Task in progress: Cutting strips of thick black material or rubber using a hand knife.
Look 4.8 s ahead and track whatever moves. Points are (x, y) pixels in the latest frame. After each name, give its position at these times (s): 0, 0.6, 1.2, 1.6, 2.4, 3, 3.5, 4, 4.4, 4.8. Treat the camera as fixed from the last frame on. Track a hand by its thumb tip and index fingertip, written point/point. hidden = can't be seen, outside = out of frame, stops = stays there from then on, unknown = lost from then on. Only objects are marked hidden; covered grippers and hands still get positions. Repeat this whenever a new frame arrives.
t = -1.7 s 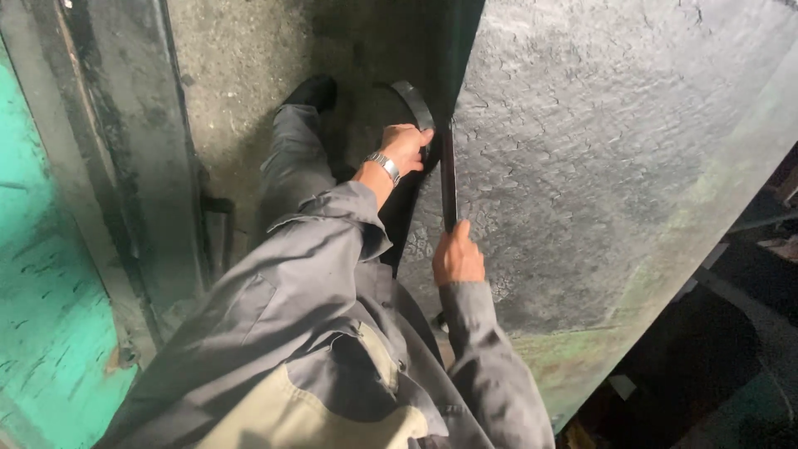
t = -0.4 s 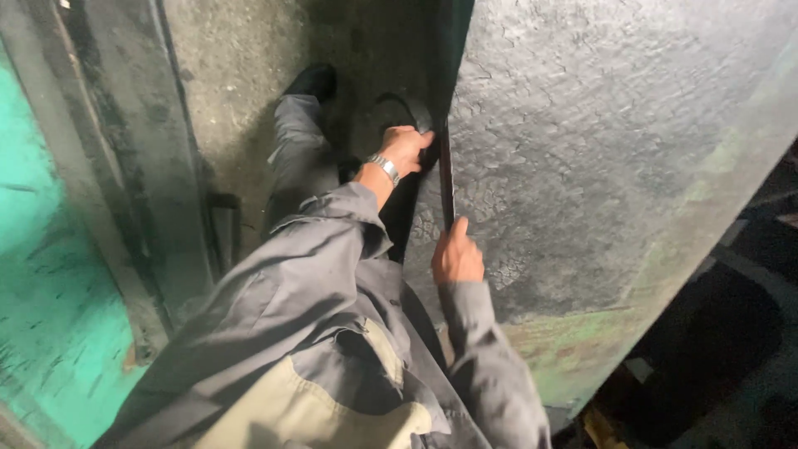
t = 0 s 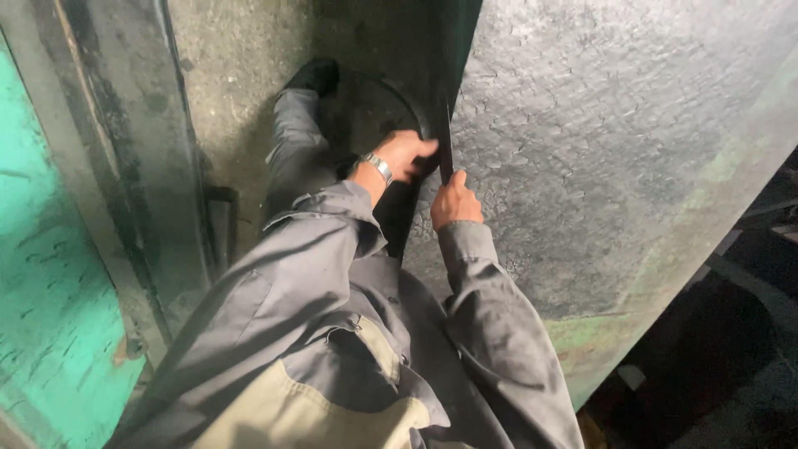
long knife with black handle: (446, 152) (446, 182) (443, 181) (446, 160) (447, 210) (446, 160) (444, 170) (446, 205) (442, 165) (444, 223)
narrow black rubber strip: (419, 125) (424, 132) (414, 134) (427, 146) (422, 144) (423, 145) (422, 131) (417, 133) (424, 148) (419, 145)
left hand: (435, 141)/(425, 144) (430, 152)/(422, 157) (429, 149)/(421, 148) (438, 166)/(428, 167) (431, 160)/(421, 167) (434, 159)/(425, 155) (430, 153)/(423, 157) (427, 148)/(424, 155) (434, 169)/(424, 170) (428, 167)/(421, 169)
right hand: (443, 185)/(454, 183) (441, 220)/(453, 217) (443, 222)/(455, 218) (443, 198)/(455, 196) (443, 251)/(454, 249) (443, 197)/(452, 195) (438, 210)/(450, 209) (441, 237)/(454, 237) (439, 202)/(450, 201) (442, 253)/(453, 253)

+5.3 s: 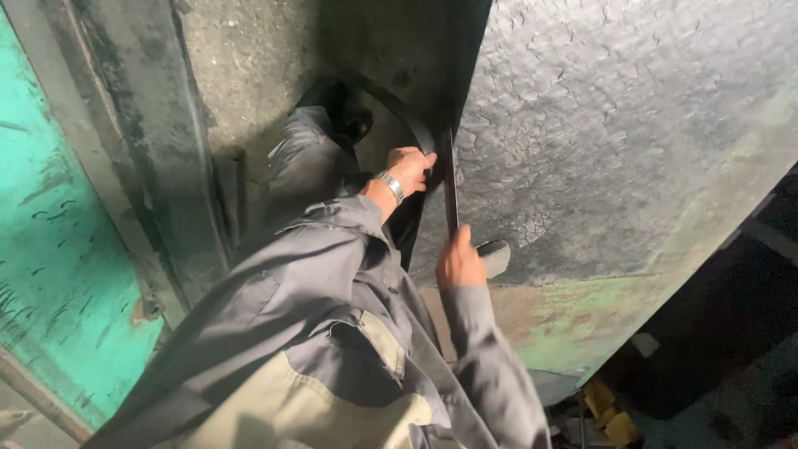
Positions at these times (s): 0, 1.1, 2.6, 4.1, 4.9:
long knife with black handle: (451, 202) (459, 179) (452, 155) (453, 146) (454, 161)
narrow black rubber strip: (423, 138) (440, 126) (433, 127) (430, 133) (436, 143)
left hand: (433, 155)/(428, 160) (444, 141)/(437, 144) (444, 139)/(435, 148) (444, 150)/(435, 158) (446, 164)/(432, 163)
right hand: (447, 239)/(458, 238) (452, 216)/(464, 215) (450, 191)/(460, 190) (448, 189)/(459, 188) (448, 197)/(460, 197)

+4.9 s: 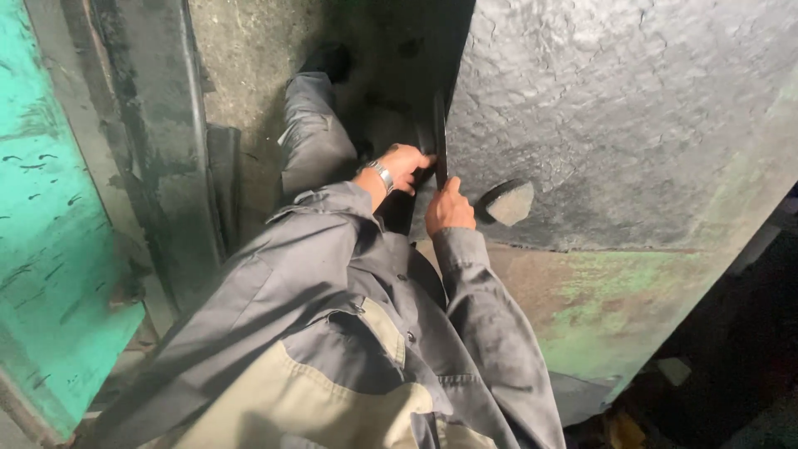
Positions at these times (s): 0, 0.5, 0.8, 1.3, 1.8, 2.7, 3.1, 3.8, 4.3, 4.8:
long knife with black handle: (441, 157) (444, 187) (443, 149) (441, 161) (442, 187) (435, 155) (435, 157) (437, 199) (433, 155) (437, 190)
left hand: (435, 161)/(422, 161) (434, 146)/(426, 150) (433, 143)/(426, 152) (431, 151)/(423, 155) (434, 146)/(427, 150) (425, 143)/(419, 150) (428, 157)/(422, 162) (423, 152)/(418, 158) (429, 163)/(417, 168) (424, 167)/(417, 172)
right hand: (436, 193)/(449, 193) (438, 216)/(449, 214) (438, 192)/(449, 189) (439, 197)/(449, 196) (437, 221)/(451, 220) (432, 195)/(445, 192) (433, 203)/(446, 199) (434, 238)/(447, 235) (434, 192)/(447, 190) (434, 225)/(446, 222)

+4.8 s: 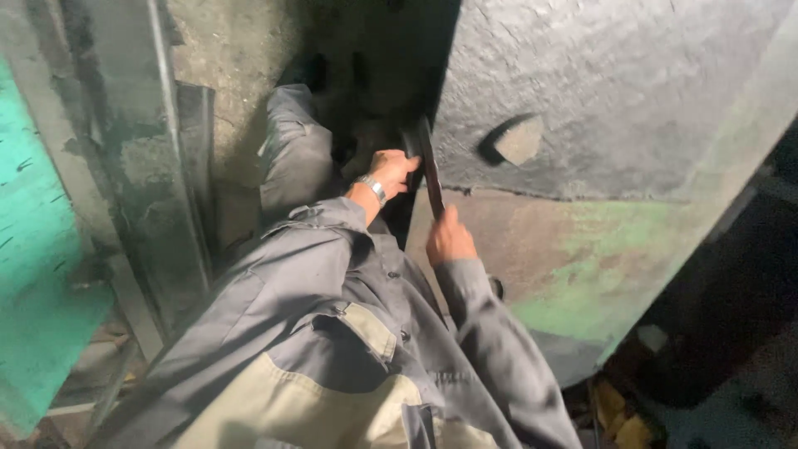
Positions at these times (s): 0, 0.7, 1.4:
long knife with black handle: (434, 187) (423, 190) (498, 334)
narrow black rubber strip: (410, 145) (394, 156) (401, 330)
left hand: (419, 163)/(413, 169) (402, 164)/(397, 167) (400, 346)/(403, 332)
right hand: (433, 223)/(444, 219) (428, 224)/(437, 222) (474, 349)/(489, 342)

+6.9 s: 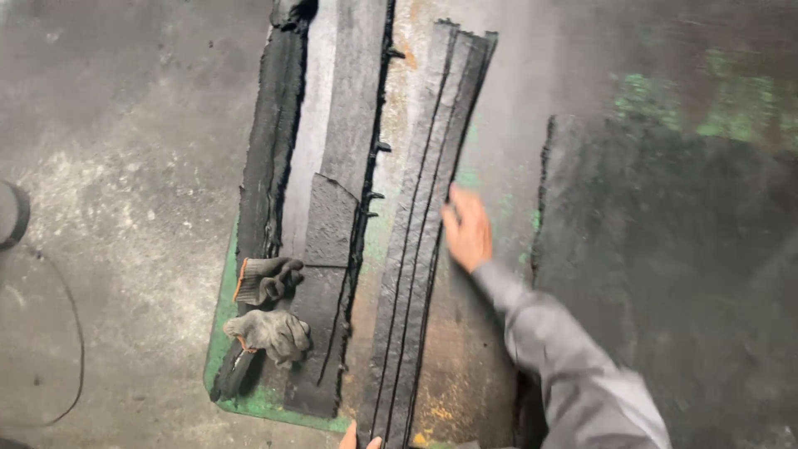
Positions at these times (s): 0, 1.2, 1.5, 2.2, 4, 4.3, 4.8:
narrow black rubber strip: (433, 237) outside stops
large black rubber sheet: (686, 293) (686, 293) (686, 293) (686, 293) (632, 412) (632, 414) (628, 433)
left hand: (378, 436)/(359, 415) (376, 382)/(350, 372) (466, 384)/(455, 365) (455, 365)/(459, 373) outside outside outside
right hand: (445, 214)/(452, 194) outside/(557, 448) outside outside outside outside outside

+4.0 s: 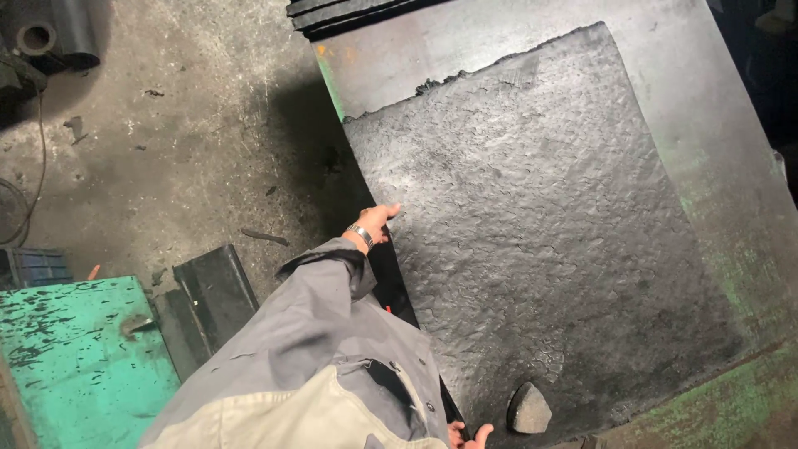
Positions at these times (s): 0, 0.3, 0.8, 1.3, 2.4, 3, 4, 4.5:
large black rubber sheet: (542, 237) (541, 239) (537, 222) (544, 219) (568, 215) (574, 237) (574, 237) (460, 251)
left hand: (397, 206)/(390, 213) (408, 212)/(396, 215) (422, 206)/(415, 213) (408, 215)/(401, 216) (332, 202)/(334, 235) (326, 213)/(331, 245) (300, 191)/(331, 202) (300, 186)/(336, 193)
right hand: (490, 421)/(463, 430) (495, 428)/(463, 433) (512, 419)/(486, 424) (506, 430)/(478, 428) (482, 369)/(474, 376) (488, 409)/(477, 379) (486, 440)/(470, 414) unknown

